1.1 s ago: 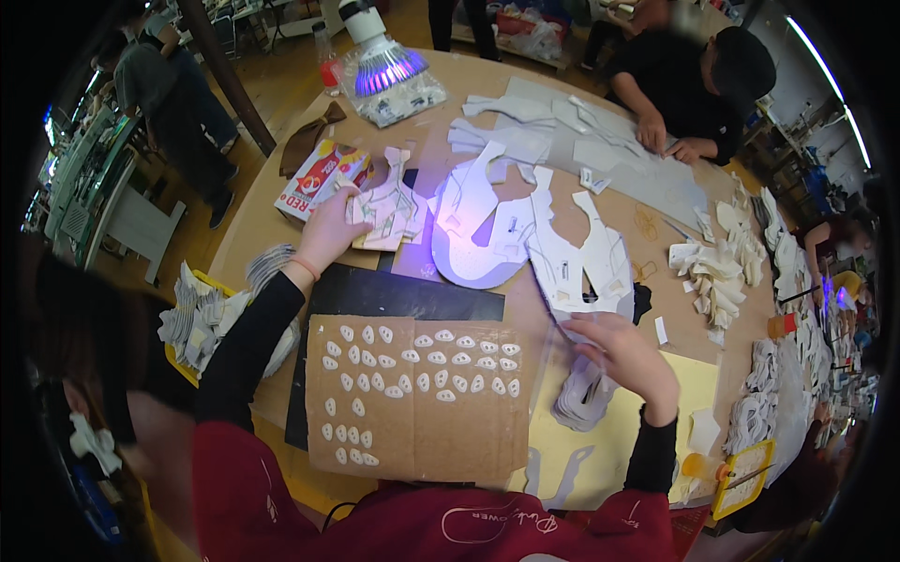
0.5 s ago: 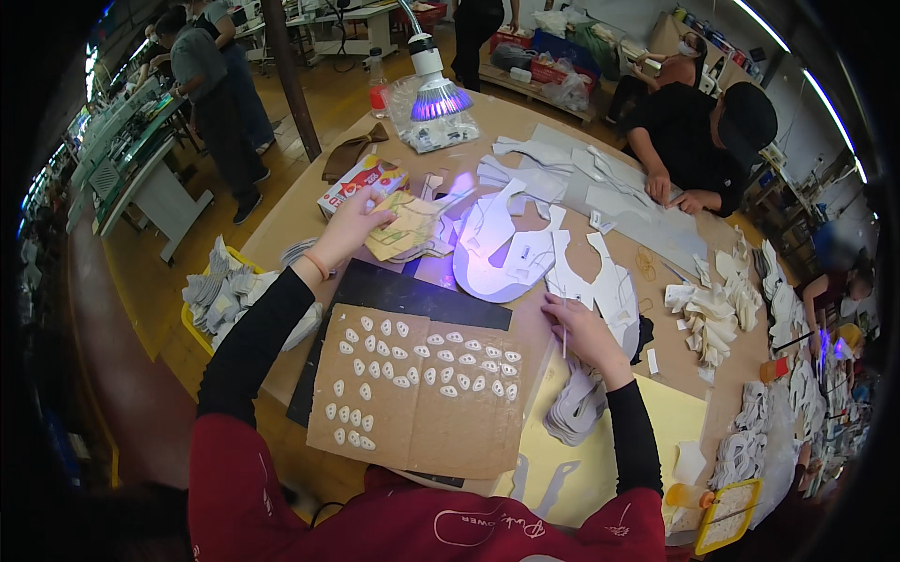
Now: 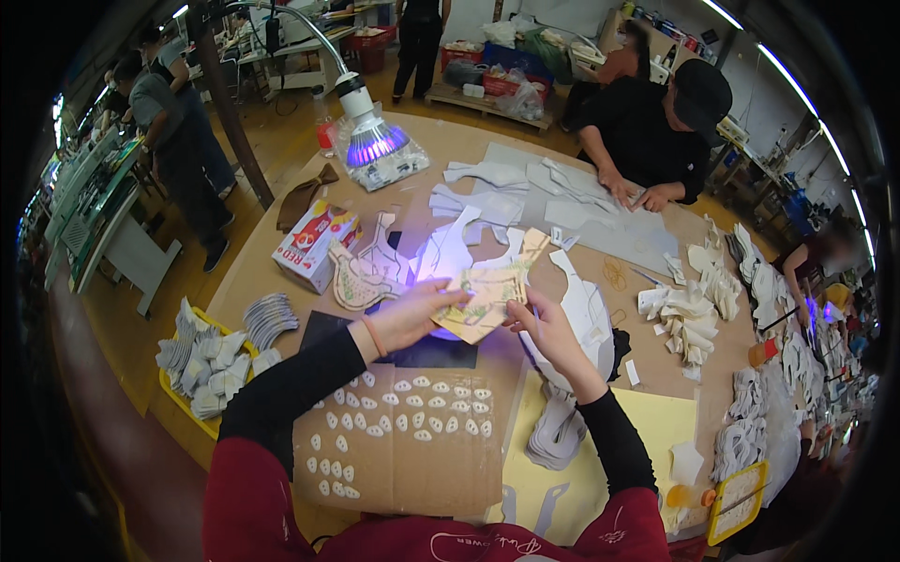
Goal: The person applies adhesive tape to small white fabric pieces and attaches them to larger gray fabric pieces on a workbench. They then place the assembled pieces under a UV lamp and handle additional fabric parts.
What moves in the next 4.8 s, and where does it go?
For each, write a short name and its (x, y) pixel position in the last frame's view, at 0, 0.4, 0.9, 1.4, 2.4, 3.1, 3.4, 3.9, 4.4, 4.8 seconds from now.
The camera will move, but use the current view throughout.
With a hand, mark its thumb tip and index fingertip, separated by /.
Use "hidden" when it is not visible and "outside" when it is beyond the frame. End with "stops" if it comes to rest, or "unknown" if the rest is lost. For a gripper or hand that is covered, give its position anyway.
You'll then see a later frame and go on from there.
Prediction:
cream pattern template with green markings: (488, 295) (512, 296) (503, 280) (498, 278) (485, 281) (492, 276) (499, 263) (498, 265) (488, 264) (484, 266)
cardboard sheet with small white pieces: (398, 438) (398, 438) (398, 438) (398, 438) (398, 438) (398, 438) (398, 438) (398, 438) (398, 438) (381, 458)
stack of white U-shaped shoe uppers: (447, 260) (447, 260) (441, 258) (428, 288) stops
thin silver marking pen: (534, 312) (550, 291) (545, 279) (541, 280) (530, 275) (533, 268) hidden hidden hidden hidden
left hand: (464, 292)/(472, 290) (448, 354)/(457, 319) (416, 312)/(424, 304) (421, 340)/(429, 334) (421, 321)/(441, 295) (441, 295)/(452, 277) (441, 284)/(441, 276) (417, 330)/(408, 333) (394, 381)/(393, 380) (378, 390)/(374, 388)
right hand: (507, 306)/(502, 295) (527, 288)/(525, 280) (521, 274)/(517, 265) (519, 273)/(516, 261) (506, 268)/(508, 253) (510, 266)/(512, 249) (519, 256)/(521, 241) (519, 257)/(521, 242) (508, 259)/(510, 242) (503, 260)/(505, 243)

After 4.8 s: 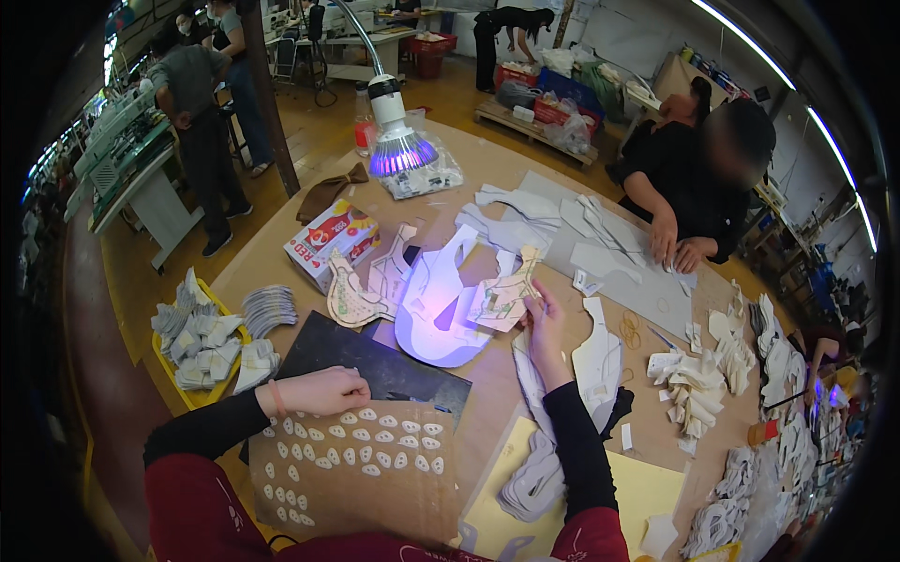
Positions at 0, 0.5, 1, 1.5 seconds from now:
cardboard sheet with small white pieces: (354, 469) (375, 412) (340, 401) (245, 333)
left hand: (368, 403)/(365, 399) (345, 339)/(349, 345) (294, 329)/(303, 328) (185, 283)/(193, 283)

